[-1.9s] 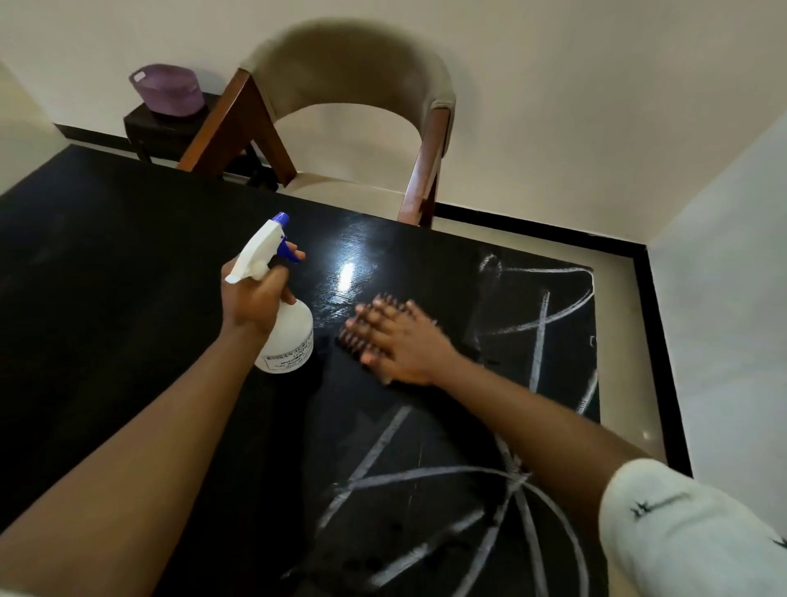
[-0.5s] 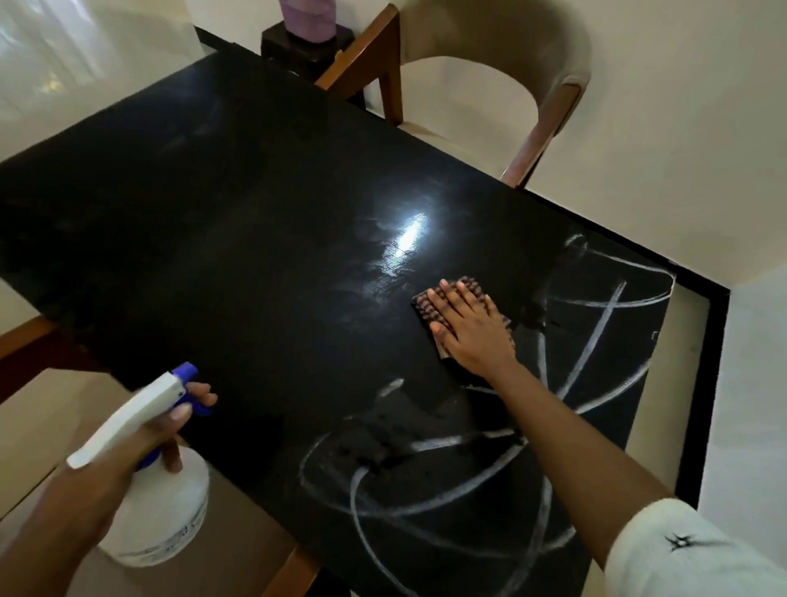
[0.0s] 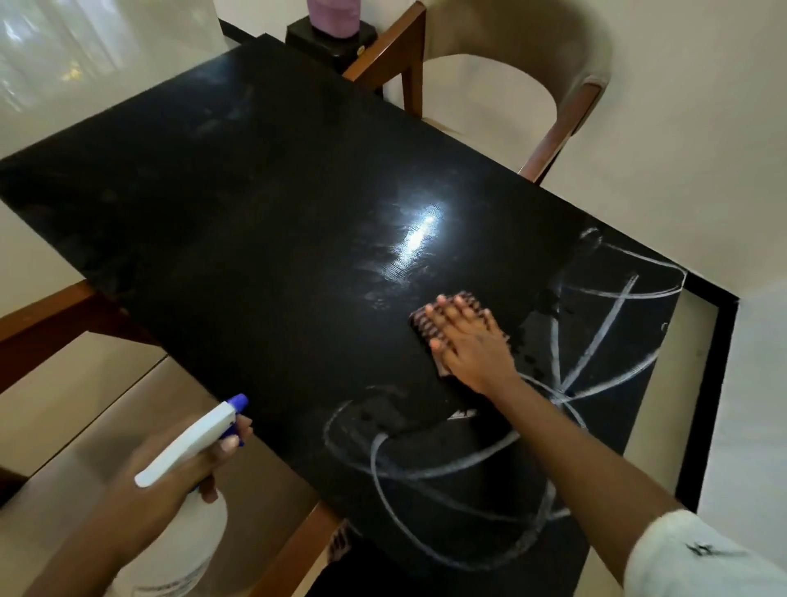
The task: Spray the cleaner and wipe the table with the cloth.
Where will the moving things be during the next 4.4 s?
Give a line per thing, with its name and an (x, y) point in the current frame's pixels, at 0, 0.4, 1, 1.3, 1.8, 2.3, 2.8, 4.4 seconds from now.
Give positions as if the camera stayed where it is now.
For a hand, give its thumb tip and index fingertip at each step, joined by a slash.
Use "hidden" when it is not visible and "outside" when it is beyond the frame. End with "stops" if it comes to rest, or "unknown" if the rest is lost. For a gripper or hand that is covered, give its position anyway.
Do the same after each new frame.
white spray bottle with blue nozzle: hidden hidden outside outside outside outside outside (403, 343)
checkered cloth: hidden (382, 406) (416, 373) (331, 430) (359, 368) (297, 451) (375, 420) (531, 214)

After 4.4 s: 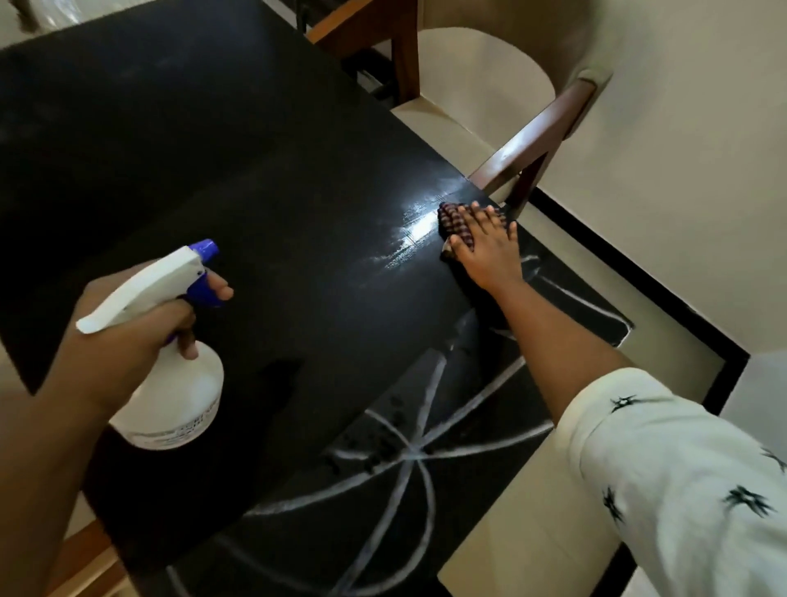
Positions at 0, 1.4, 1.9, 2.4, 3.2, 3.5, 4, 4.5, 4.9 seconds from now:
white spray bottle with blue nozzle: (166, 367) hidden outside outside outside outside outside outside outside
checkered cloth: (462, 227) (491, 383) (419, 497) (394, 376) (307, 435) (355, 389) (373, 522) (196, 590) (309, 511)
right hand: (456, 237)/(467, 208) (524, 371)/(496, 356) (434, 480)/(432, 453) (404, 387)/(396, 345) (313, 462)/(294, 423) (363, 408)/(357, 379) (367, 529)/(367, 476) outside/(155, 585) (282, 561)/(290, 479)

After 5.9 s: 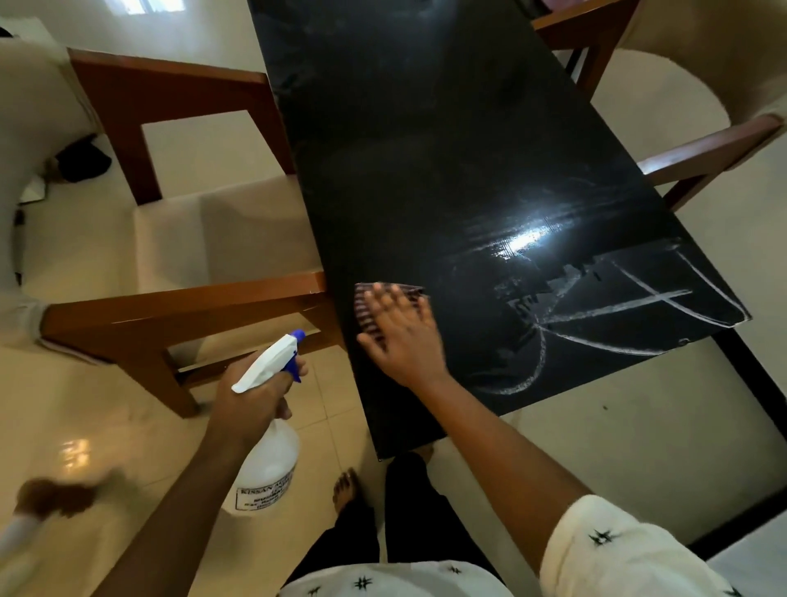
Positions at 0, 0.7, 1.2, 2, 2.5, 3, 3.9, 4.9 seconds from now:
white spray bottle with blue nozzle: (267, 443) (332, 371) (407, 328) (551, 270) (541, 269) (573, 259) (583, 246) (452, 305)
checkered cloth: (381, 308) (529, 293) (542, 286) outside (571, 278) (590, 273) (604, 261) (541, 281)
left hand: (283, 375)/(294, 354) (366, 315)/(384, 300) (436, 282)/(450, 270) (641, 261)/(627, 263) (569, 222)/(583, 207) (584, 221)/(620, 200) (593, 208)/(626, 192) (467, 250)/(486, 235)
right hand: (363, 333)/(373, 292) (510, 310)/(525, 276) (525, 304)/(527, 275) outside (564, 301)/(554, 274) (579, 297)/(574, 268) (590, 280)/(592, 254) (513, 291)/(533, 259)

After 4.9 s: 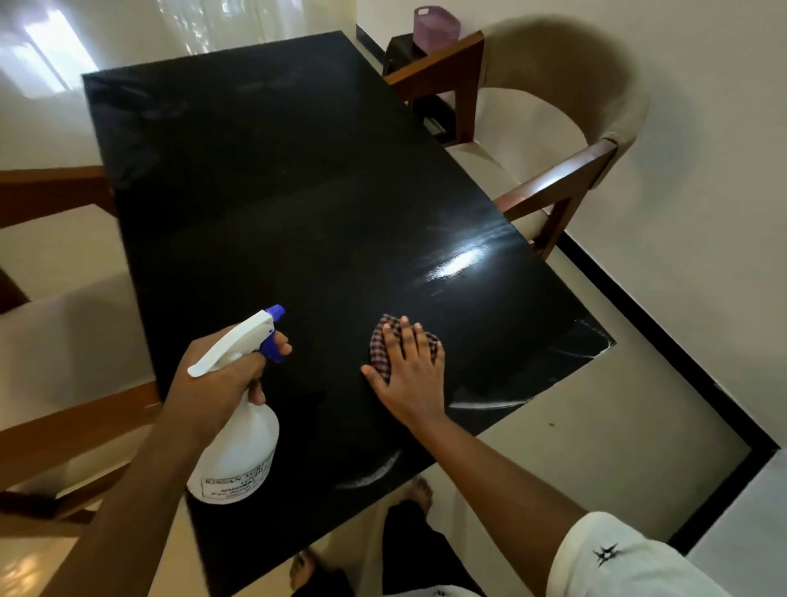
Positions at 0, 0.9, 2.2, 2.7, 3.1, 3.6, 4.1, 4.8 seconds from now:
white spray bottle with blue nozzle: (237, 428) outside outside outside outside (281, 574) (432, 433) (424, 405)
checkered cloth: (396, 347) (129, 520) (366, 460) (382, 440) (358, 471) (502, 389) (664, 441) (571, 331)
left hand: (257, 358)/(278, 336) outside outside (161, 546)/(176, 532) (234, 532)/(264, 499) (332, 492)/(349, 470) (521, 390)/(511, 398) (444, 348)/(461, 323)
right hand: (366, 365)/(389, 324) (116, 513)/(109, 500) (354, 486)/(363, 442) (380, 469)/(380, 426) (358, 504)/(347, 463) (506, 385)/(508, 364) (686, 438)/(681, 422) (559, 345)/(563, 322)

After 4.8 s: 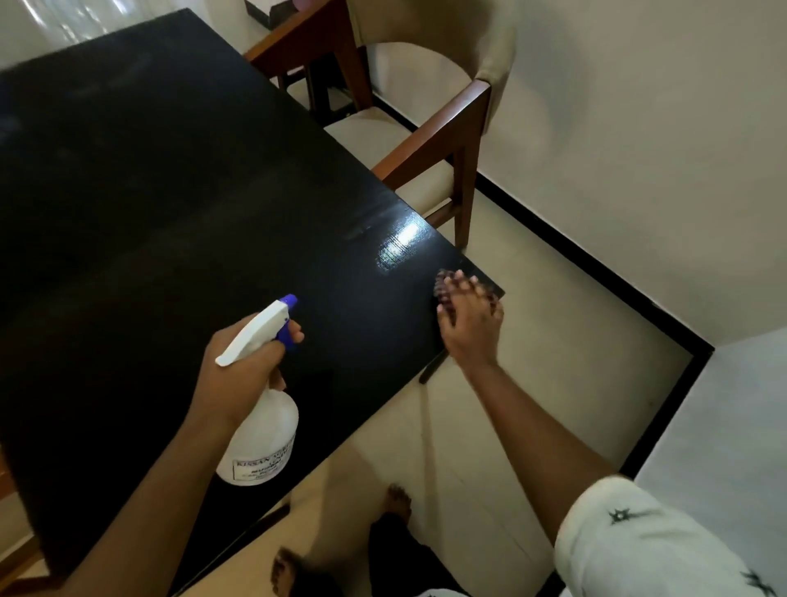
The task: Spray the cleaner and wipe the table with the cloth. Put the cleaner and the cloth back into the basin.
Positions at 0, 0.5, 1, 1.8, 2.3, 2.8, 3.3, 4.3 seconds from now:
white spray bottle with blue nozzle: (259, 412) (298, 384) (295, 385) (183, 536) outside (340, 478) (588, 235) outside
checkered cloth: (455, 291) (486, 275) (435, 292) (298, 465) (467, 359) (460, 349) (597, 224) outside
left hand: (279, 345)/(293, 314) (309, 319)/(324, 291) (303, 320)/(316, 295) (175, 452)/(187, 422) (136, 541)/(142, 507) (338, 390)/(340, 361) (566, 183)/(587, 152) outside
right hand: (443, 307)/(449, 283) (487, 274)/(489, 265) (433, 311)/(426, 286) (307, 510)/(272, 480) (467, 369)/(473, 348) (472, 329)/(453, 320) (613, 191)/(576, 203) outside

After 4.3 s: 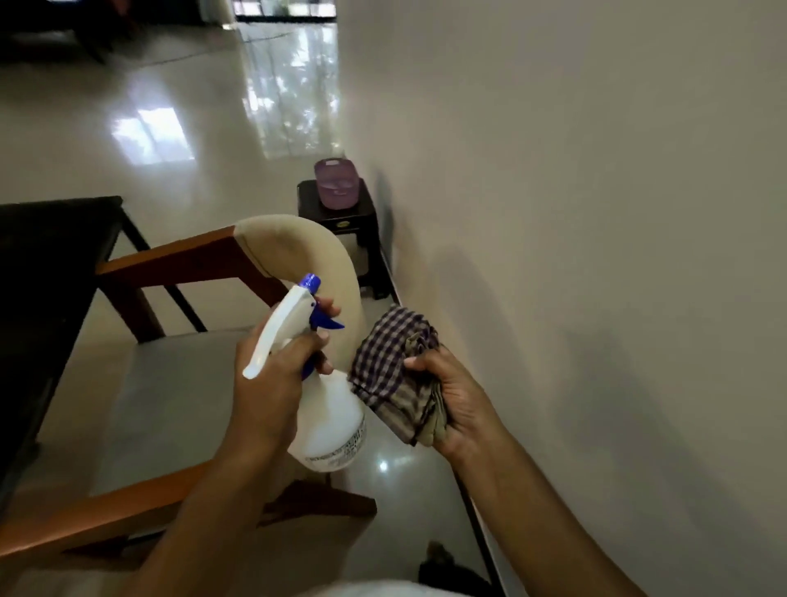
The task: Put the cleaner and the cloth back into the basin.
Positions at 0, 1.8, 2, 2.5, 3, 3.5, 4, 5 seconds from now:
white spray bottle with blue nozzle: (320, 396) (193, 257) (188, 222) (163, 115) (208, 75) (272, 92) (325, 125) (330, 164)
checkered cloth: (398, 372) (174, 231) (170, 215) (167, 118) (239, 91) (288, 113) (321, 148) (338, 186)
left hand: (319, 333)/(329, 306) (166, 247)/(138, 250) (160, 216)/(109, 199) (140, 101)/(112, 96) (206, 59)/(201, 64) (281, 82)/(290, 83) (336, 121)/(343, 114) (326, 168)/(343, 156)
right hand: (399, 368)/(399, 339) (164, 220)/(151, 226) (154, 200)/(143, 206) (159, 104)/(153, 117) (243, 88)/(241, 87) (290, 110)/(297, 112) (323, 146)/(330, 150) (341, 185)/(353, 194)

